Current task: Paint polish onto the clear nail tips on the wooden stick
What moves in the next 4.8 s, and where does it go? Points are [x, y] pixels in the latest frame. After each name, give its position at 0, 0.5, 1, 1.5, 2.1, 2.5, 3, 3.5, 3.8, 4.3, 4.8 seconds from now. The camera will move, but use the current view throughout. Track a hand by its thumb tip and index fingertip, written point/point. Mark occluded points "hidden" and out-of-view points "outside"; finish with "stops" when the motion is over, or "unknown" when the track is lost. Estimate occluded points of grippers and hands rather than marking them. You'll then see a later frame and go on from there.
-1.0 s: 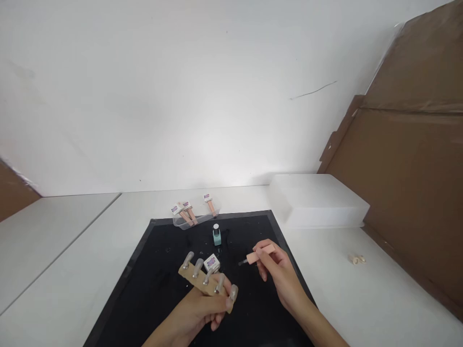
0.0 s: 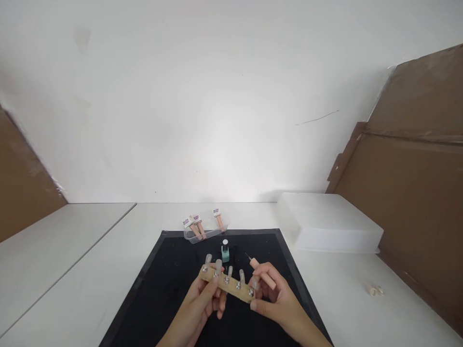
wooden stick with clear nail tips: [227, 284] [207, 292] [208, 292] [211, 292] [216, 295] stops
pink nail polish brush cap: [262, 273] [255, 293] [245, 299] [242, 297] [252, 291] [248, 291] [244, 296] [241, 305] [238, 303] [241, 297] [245, 293]
left hand: [220, 274]/[225, 272] [204, 259]/[209, 271] [208, 261]/[210, 274] [212, 264]/[211, 276] [217, 265]/[216, 277] stops
right hand: [251, 306]/[255, 280] [248, 285]/[238, 283] [240, 297]/[235, 307] [241, 297]/[231, 295] [249, 287]/[240, 294] [246, 287]/[237, 296] [242, 293]/[232, 295] [240, 301]/[242, 317] [239, 302]/[232, 305] [242, 300]/[235, 300] [246, 294]/[239, 297]

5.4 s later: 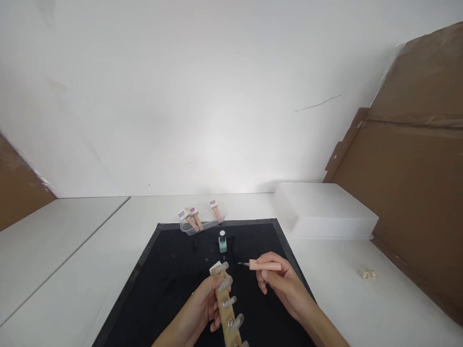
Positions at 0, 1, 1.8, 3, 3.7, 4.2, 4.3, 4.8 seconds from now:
wooden stick with clear nail tips: [228, 314] [237, 316] [237, 317] [240, 321] [239, 325] [240, 326] [240, 325] [240, 330]
pink nail polish brush cap: [263, 265] [260, 284] [263, 278] [258, 281] [262, 277] [263, 277] [261, 286] [259, 284]
left hand: [226, 275]/[227, 295] [238, 283]/[237, 296] [238, 283]/[234, 296] [242, 291]/[237, 297] [245, 294]/[238, 302] stops
right hand: [262, 270]/[258, 266] [255, 290]/[253, 290] [258, 282]/[256, 286] [252, 276]/[257, 288] [255, 269]/[262, 288] [256, 271]/[263, 289] [254, 277]/[261, 293] [252, 277]/[261, 295]

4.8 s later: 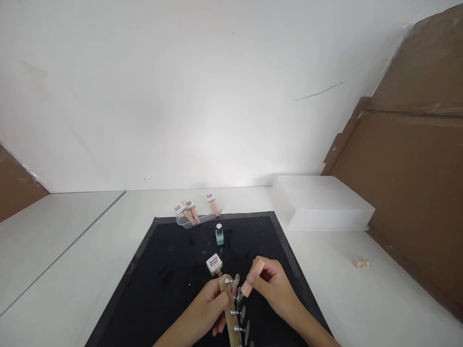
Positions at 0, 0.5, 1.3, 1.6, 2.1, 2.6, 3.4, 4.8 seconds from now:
wooden stick with clear nail tips: [233, 324] [232, 327] [230, 328] [230, 329] [229, 325] [224, 316] stops
pink nail polish brush cap: [252, 278] [254, 272] [256, 275] [255, 268] [255, 266] [250, 276] [260, 270] [257, 281]
left hand: [239, 290]/[232, 299] [239, 296]/[233, 301] [238, 295]/[233, 300] [239, 288]/[232, 298] [234, 283]/[230, 293] [228, 282]/[227, 298] [223, 283]/[221, 294] [227, 283]/[227, 297]
right hand: [246, 270]/[255, 288] [246, 265]/[254, 284] [250, 265]/[261, 284] [248, 258]/[256, 280] [249, 258]/[254, 278] [248, 277]/[240, 276] [253, 268]/[251, 284] [254, 284]/[248, 287]

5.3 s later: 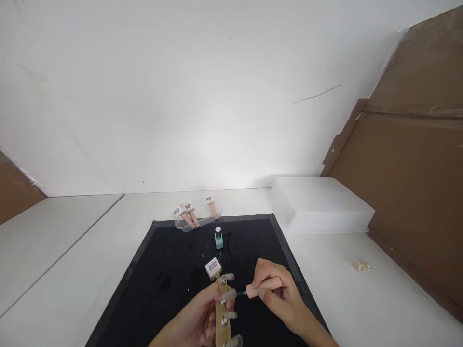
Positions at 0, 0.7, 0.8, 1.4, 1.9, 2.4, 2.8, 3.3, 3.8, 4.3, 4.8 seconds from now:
wooden stick with clear nail tips: [224, 326] [225, 335] [224, 336] [224, 338] [222, 334] [226, 320] [229, 316] [225, 319] [223, 337] [222, 341] [220, 341]
left hand: [229, 291]/[227, 308] [229, 303]/[226, 317] [229, 304]/[227, 316] [231, 304]/[226, 318] [231, 300]/[225, 318] [228, 290]/[226, 303] [227, 286]/[226, 300] [224, 278]/[227, 304] [229, 283]/[230, 319] [230, 287]/[228, 326] [229, 283]/[228, 329]
right hand: [256, 291]/[252, 295] [254, 285]/[252, 290] [256, 280]/[255, 286] [254, 284]/[251, 287] [255, 281]/[253, 286] [260, 276]/[259, 282] [266, 280]/[263, 287] [269, 279]/[268, 286] [260, 286]/[256, 288] [254, 281]/[252, 286] [253, 288]/[248, 292]

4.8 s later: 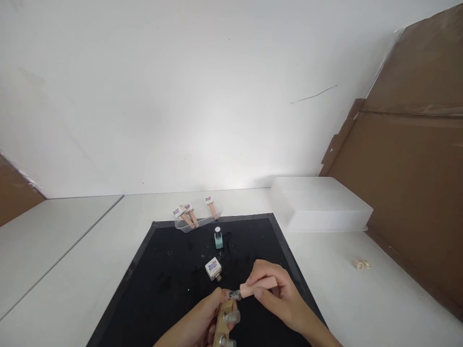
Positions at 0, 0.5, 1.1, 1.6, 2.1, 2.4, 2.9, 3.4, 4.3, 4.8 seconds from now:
pink nail polish brush cap: [257, 286] [257, 288] [255, 285] [261, 280] [261, 277] [260, 286] [263, 287] [261, 290] [262, 282] [257, 282]
right hand: [253, 287]/[248, 291] [253, 288]/[248, 293] [251, 280]/[248, 288] [253, 268]/[254, 283] [257, 269]/[253, 280] [253, 280]/[251, 294] [255, 287]/[253, 299] [254, 289]/[249, 295] [256, 279]/[251, 287] [252, 275]/[250, 286]

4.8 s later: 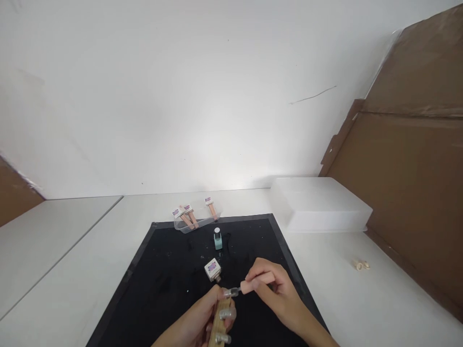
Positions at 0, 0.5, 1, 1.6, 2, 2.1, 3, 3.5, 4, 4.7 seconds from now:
wooden stick with clear nail tips: [217, 339] [216, 341] [218, 339] [217, 339] [225, 338] [231, 334] [225, 339] [213, 339] [221, 342] [225, 343]
pink nail polish brush cap: [256, 282] [262, 274] [259, 278] [260, 281] [266, 274] [267, 273] [269, 270] [270, 271] [262, 275] [261, 278]
left hand: [229, 286]/[226, 325] [227, 290]/[225, 327] [229, 290]/[224, 324] [229, 290]/[224, 325] [229, 285]/[229, 318] [230, 285]/[229, 314] [230, 285]/[226, 293] [231, 291]/[228, 299] [239, 294]/[235, 305] [242, 294]/[239, 305]
right hand: [252, 275]/[249, 286] [256, 266]/[256, 278] [254, 270]/[256, 287] [254, 273]/[252, 286] [262, 264]/[259, 277] [263, 262]/[261, 274] [265, 259]/[264, 271] [265, 259]/[265, 272] [258, 266]/[254, 277] [255, 271]/[253, 282]

